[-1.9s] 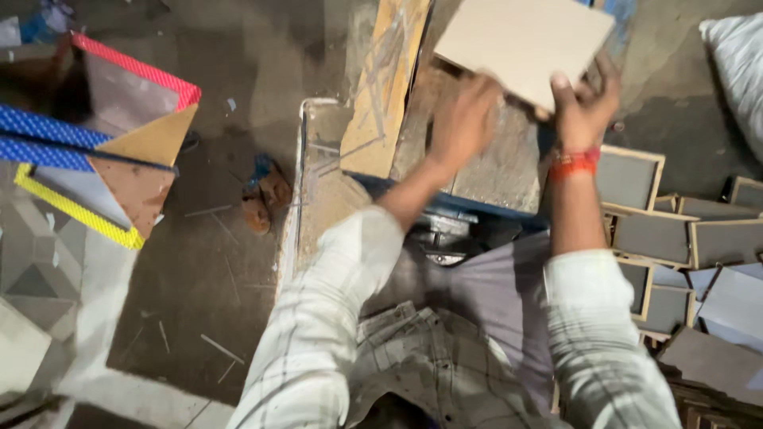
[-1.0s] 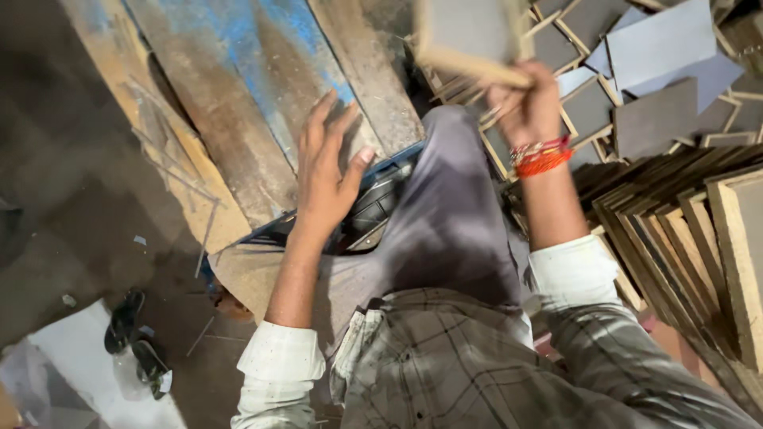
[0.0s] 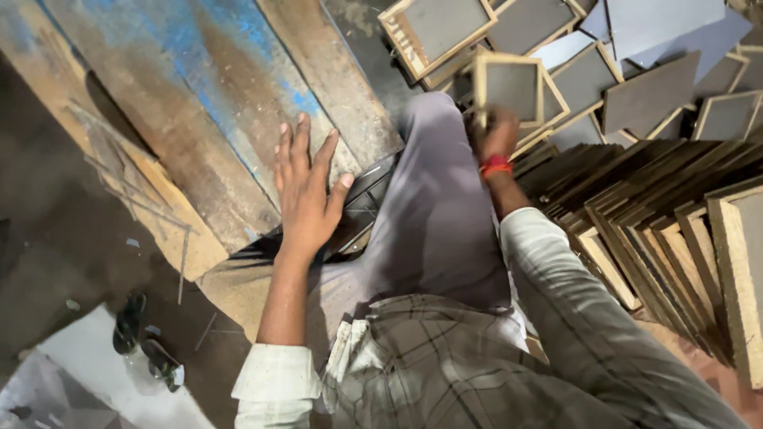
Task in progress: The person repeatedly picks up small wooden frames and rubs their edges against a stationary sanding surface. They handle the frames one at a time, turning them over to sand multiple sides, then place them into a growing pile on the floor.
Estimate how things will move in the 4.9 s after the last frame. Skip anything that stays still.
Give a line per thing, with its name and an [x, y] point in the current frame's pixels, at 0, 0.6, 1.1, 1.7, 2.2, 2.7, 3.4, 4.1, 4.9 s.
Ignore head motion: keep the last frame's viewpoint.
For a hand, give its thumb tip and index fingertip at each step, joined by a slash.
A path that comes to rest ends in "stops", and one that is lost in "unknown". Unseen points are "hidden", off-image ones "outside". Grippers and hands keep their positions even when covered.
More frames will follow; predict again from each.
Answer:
wooden frame with pale woodgrain panel: [509, 91] [388, 27] [301, 103] [271, 89] [248, 67] [249, 8] [345, 80] [284, 85] [257, 42]
left hand: [350, 176]/[334, 134] [310, 171]/[296, 133] [271, 254]/[236, 242] [263, 222]/[248, 209] [225, 159]/[219, 145] [178, 92]/[170, 75] [229, 232]/[213, 216] [247, 215]/[236, 185] [210, 123]/[196, 94]
right hand: [473, 113]/[482, 105] [416, 136]/[421, 123] [301, 195]/[282, 147] [270, 177]/[248, 130] [235, 106]/[213, 63] [183, 35]/[180, 1] [351, 131]/[345, 66] [286, 119]/[266, 65] unknown

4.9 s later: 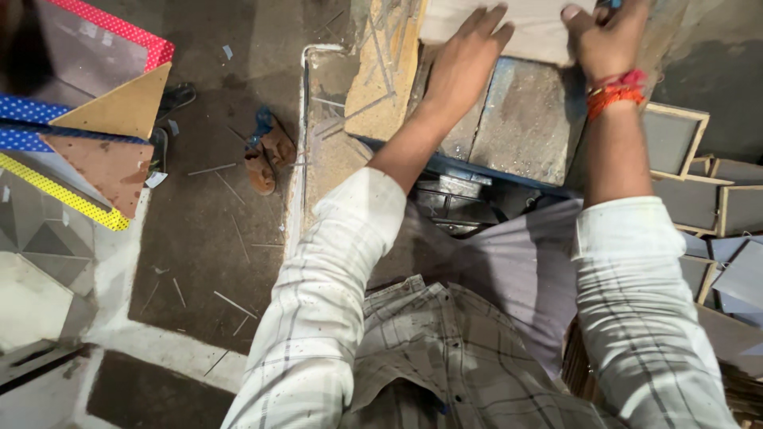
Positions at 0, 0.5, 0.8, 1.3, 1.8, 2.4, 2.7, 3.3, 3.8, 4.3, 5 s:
wooden frame with pale woodgrain panel: [513, 24] [546, 6] [641, 40] [653, 98] outside [745, 281] stops
wooden frame with brown woodgrain panel and printed letters: [671, 141] [671, 141] [671, 141] [671, 141] [671, 141] [657, 136] [760, 106] [576, 123] [497, 118] [468, 104] [474, 61]
left hand: [491, 44]/[510, 16] [522, 43]/[546, 12] [506, 60]/[538, 54] [603, 152]/[633, 131] [574, 164]/[591, 129] [582, 157]/[593, 129] [580, 155]/[594, 127] [512, 130]/[496, 86] [439, 153]/[433, 124] [452, 184]/[462, 157] [454, 124]/[473, 96]

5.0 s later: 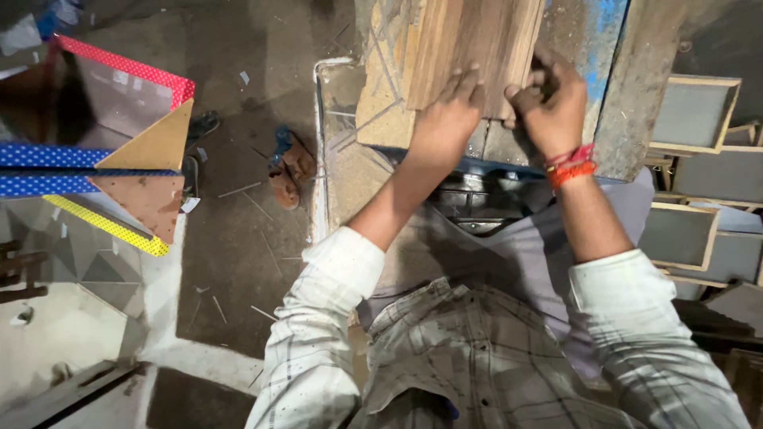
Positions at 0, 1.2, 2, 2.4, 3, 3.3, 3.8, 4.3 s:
wooden frame with brown woodgrain panel and printed letters: [475, 48] [606, 4] [581, 135] [535, 97] [507, 69] [507, 53] [512, 28] [536, 6]
left hand: [458, 116]/[476, 84] [560, 107]/[539, 85] [480, 153]/[484, 140] [478, 156]/[475, 128] [476, 134]/[489, 115] [474, 114]/[490, 94] [493, 51]/[505, 31] [526, 10]/outside
right hand: [511, 91]/[530, 47] [581, 89]/[634, 38] [636, 150]/[666, 130] [585, 148]/[621, 100] [559, 111]/[587, 61] [561, 93]/[591, 42] [574, 25]/outside outside

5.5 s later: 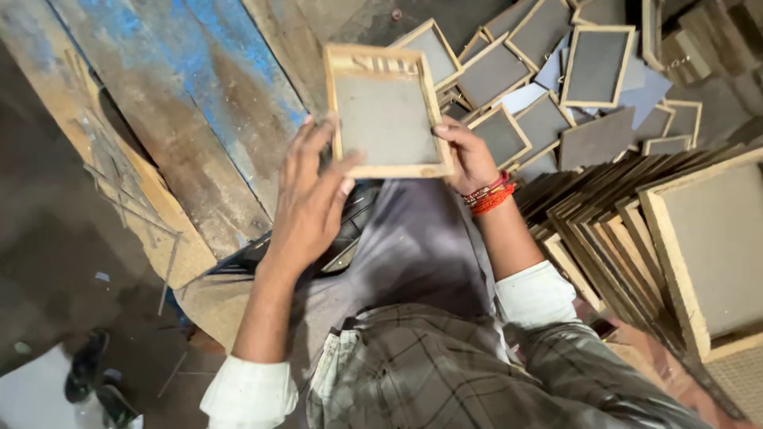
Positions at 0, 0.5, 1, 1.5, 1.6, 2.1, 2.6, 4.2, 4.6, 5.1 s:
wooden frame with brown woodgrain panel and printed letters: [385, 112] [577, 84] stops
wooden frame with dark gray panel: hidden hidden hidden [443, 39] [352, 56] [188, 240] [125, 248] [34, 139] [157, 106] [168, 213]
left hand: [352, 185]/[353, 151] [360, 178]/[348, 137] [358, 169]/[350, 131] [375, 142]/[353, 112] [340, 147]/[319, 118] [261, 257]/[221, 244] [232, 265]/[200, 253] [193, 116]/[169, 92] [247, 176]/[240, 171] [258, 228]/[232, 211]
right hand: [450, 115]/[435, 114] [463, 133]/[463, 125] [450, 177]/[458, 159] [434, 141]/[454, 122] [445, 118]/[445, 96] [309, 196]/[296, 149] [275, 190]/[257, 144] unknown

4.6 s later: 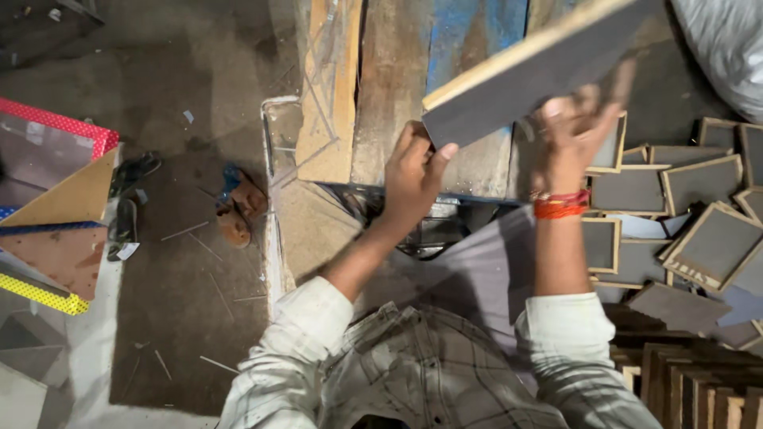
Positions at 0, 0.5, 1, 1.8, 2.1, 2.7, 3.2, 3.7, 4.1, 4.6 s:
wooden frame with dark gray panel: [536, 69] [450, 120] [431, 102] [433, 57] [468, 44] [536, 121] [609, 207] [644, 264] [675, 314] [675, 314]
left hand: [454, 144]/[444, 135] [412, 185]/[410, 159] [401, 166]/[415, 143] [416, 74]/[423, 59] [446, 92]/[450, 72] [541, 190]/[558, 168] [526, 204]/[540, 169] [524, 203]/[537, 175] [528, 200]/[539, 174] [557, 191]/[557, 156]
right hand: [540, 116]/[608, 76] [492, 163]/[516, 119] [471, 140]/[491, 101] [473, 47]/[489, 34] [516, 51]/[543, 31] [663, 189]/[613, 154] [631, 235]/[635, 230] [616, 224]/[621, 223] [537, 251]/[546, 244] [609, 222]/[628, 217]

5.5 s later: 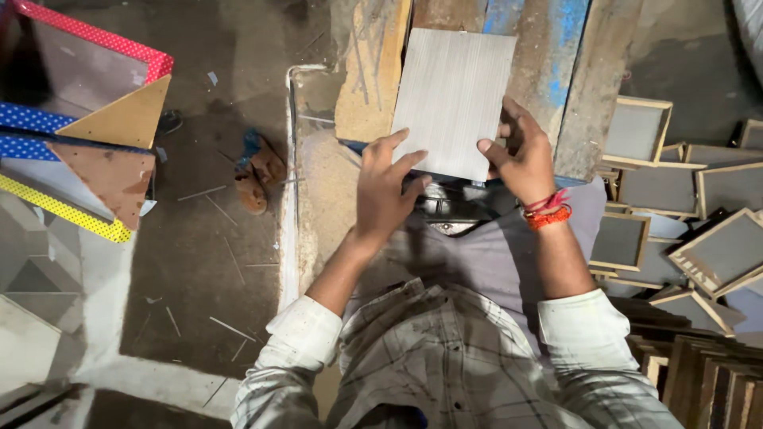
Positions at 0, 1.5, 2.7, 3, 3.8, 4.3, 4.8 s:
wooden frame with light gray striped panel: [453, 104] outside [479, 85] [478, 69] [506, 25] [649, 74] [679, 153]
left hand: [427, 180]/[423, 154] [514, 22]/outside [454, 142]/[472, 123] [446, 128]/[469, 109] [482, 20]/[489, 4] [546, 63]/[573, 56] [611, 178]/[644, 132]

